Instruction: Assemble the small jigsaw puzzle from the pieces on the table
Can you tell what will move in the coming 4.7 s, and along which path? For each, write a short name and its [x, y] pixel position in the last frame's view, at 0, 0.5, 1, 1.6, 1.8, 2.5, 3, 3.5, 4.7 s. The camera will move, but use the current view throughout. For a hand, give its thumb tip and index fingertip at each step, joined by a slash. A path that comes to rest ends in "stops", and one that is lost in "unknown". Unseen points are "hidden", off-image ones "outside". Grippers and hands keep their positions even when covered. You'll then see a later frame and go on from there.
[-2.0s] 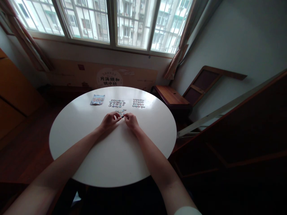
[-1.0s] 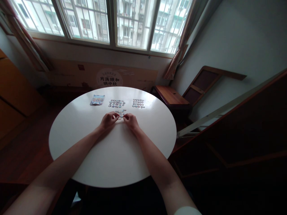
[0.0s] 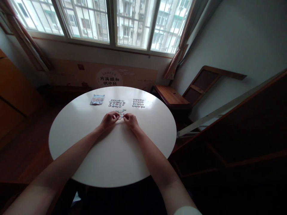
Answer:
small jigsaw piece: [121, 116] [121, 116] [121, 115] [118, 114] [114, 113] [106, 113] [108, 110] stops
left hand: [120, 117]/[120, 117] [120, 117]/[120, 117] [120, 116]/[120, 114] [118, 115]/[118, 115] [115, 113]/[114, 113] [107, 113]/[107, 112] [113, 115]/[110, 111] [114, 113]/[110, 109] [117, 118]/[118, 115]

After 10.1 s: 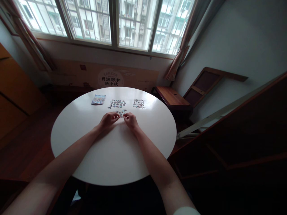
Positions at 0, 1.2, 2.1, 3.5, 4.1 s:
small jigsaw piece: [122, 116] [122, 117] [122, 117] [133, 113] [134, 109]
right hand: [124, 117]/[122, 117] [123, 118]/[121, 116] [122, 119]/[121, 118] [127, 117]/[130, 116] [129, 113]/[134, 109]

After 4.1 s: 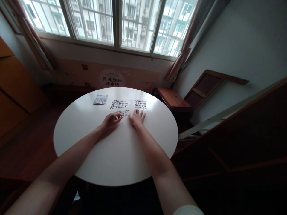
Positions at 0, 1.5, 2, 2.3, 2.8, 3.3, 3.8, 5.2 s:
right hand: [130, 114]/[136, 109] [132, 115]/[130, 115] [131, 116]/[129, 116] [131, 116]/[129, 116] [128, 115]/[126, 115] [127, 116]/[125, 116] [127, 117]/[125, 116] [125, 118]/[123, 116]

